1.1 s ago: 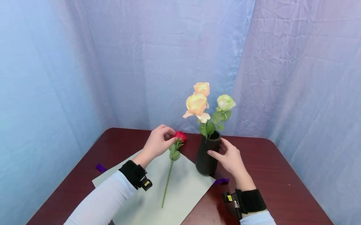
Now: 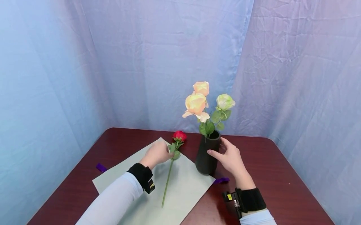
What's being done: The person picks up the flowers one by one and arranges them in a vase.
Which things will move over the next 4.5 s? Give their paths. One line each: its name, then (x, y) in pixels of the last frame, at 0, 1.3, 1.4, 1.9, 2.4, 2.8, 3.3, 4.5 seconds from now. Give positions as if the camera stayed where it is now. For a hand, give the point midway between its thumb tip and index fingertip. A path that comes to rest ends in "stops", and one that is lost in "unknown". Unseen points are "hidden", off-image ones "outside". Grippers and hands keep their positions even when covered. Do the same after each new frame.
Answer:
left hand: (171, 156) (173, 164) (173, 164) (172, 164) (169, 163) (170, 164) (172, 161) (163, 168)

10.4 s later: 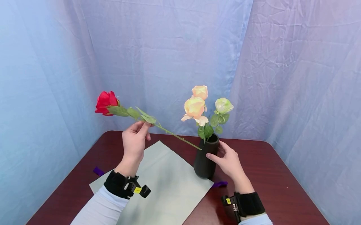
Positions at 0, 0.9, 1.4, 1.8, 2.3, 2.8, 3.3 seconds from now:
red rose: (148, 121) (149, 115) (156, 116) (163, 117) (168, 118) (176, 120) hidden
left hand: (152, 122) (155, 116) (162, 117) (168, 118) (174, 121) (180, 123) unknown

